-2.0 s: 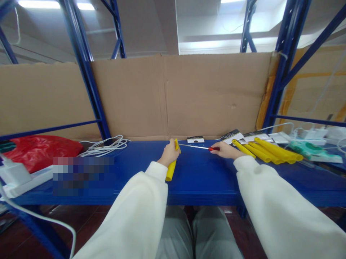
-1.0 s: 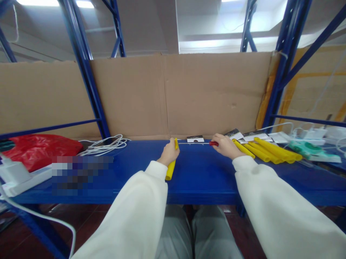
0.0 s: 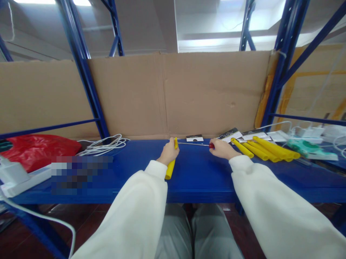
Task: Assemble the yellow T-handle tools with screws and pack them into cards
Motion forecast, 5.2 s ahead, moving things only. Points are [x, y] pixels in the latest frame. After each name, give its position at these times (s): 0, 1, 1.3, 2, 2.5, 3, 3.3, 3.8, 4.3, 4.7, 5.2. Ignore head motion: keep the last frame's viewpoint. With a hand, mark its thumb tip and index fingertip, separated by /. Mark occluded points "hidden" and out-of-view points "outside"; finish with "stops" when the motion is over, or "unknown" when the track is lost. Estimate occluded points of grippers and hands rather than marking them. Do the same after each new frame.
red-handled screwdriver: [208, 145] [208, 146] [208, 147] [208, 145] [208, 147] [208, 147] [209, 146] [209, 147] [211, 151] [208, 152] [204, 152]
right hand: [212, 148]/[210, 146] [212, 147]/[211, 147] [212, 149]/[210, 147] [212, 147]/[211, 146] [213, 147]/[211, 147] [213, 148]/[212, 147] [213, 148]/[211, 148] [214, 149]/[212, 148] [216, 153]/[214, 151] [212, 153]/[211, 153] [205, 155]/[203, 153]

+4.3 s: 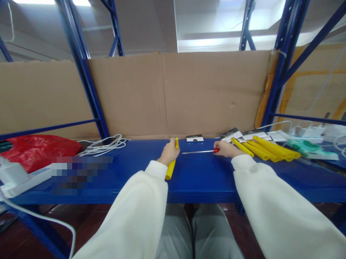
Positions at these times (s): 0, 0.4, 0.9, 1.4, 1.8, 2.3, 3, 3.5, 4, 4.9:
yellow T-handle scraper: [173, 161] [173, 161] [173, 162] [174, 162] [174, 162] [174, 162] [173, 160] [173, 161] [175, 161] [180, 152]
red-handled screwdriver: [211, 151] [208, 152] [204, 152] [201, 150] stops
left hand: [177, 148]/[177, 144] [179, 148]/[177, 145] [180, 148]/[178, 144] [180, 149]/[179, 145] [180, 149]/[180, 145] [180, 149]/[180, 145] [177, 147]/[175, 144] [178, 148]/[178, 144] [179, 148]/[178, 145] [184, 141]/[183, 139]
right hand: [216, 153]/[214, 151] [212, 153]/[211, 153] [205, 154]/[203, 153] [181, 142]/[180, 144] [181, 143]/[182, 144] [181, 143]/[182, 145] [193, 139]/[190, 140] [206, 143]/[202, 143] [203, 144]/[202, 143] [205, 145]/[205, 148]

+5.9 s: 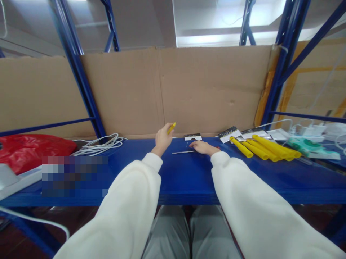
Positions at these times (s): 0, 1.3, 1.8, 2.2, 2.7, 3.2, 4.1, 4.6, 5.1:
yellow T-handle scraper: [170, 131] [166, 150] [166, 150] [166, 150] [167, 150] [168, 150] [168, 151] [164, 153] [165, 151]
metal scraper blade: hidden [188, 142] [209, 143] hidden hidden hidden hidden [206, 144] [206, 144]
small yellow clamp plate: hidden hidden hidden hidden hidden [187, 146] [191, 138] [202, 137] [204, 136]
left hand: [172, 131]/[174, 125] [177, 147]/[185, 144] [178, 147]/[185, 145] [178, 148]/[185, 145] [179, 149]/[186, 146] [180, 149]/[185, 144] [181, 149]/[187, 147] [173, 149]/[175, 146] unknown
right hand: [194, 146]/[187, 147] [189, 141]/[187, 143] [208, 140]/[212, 141] unknown

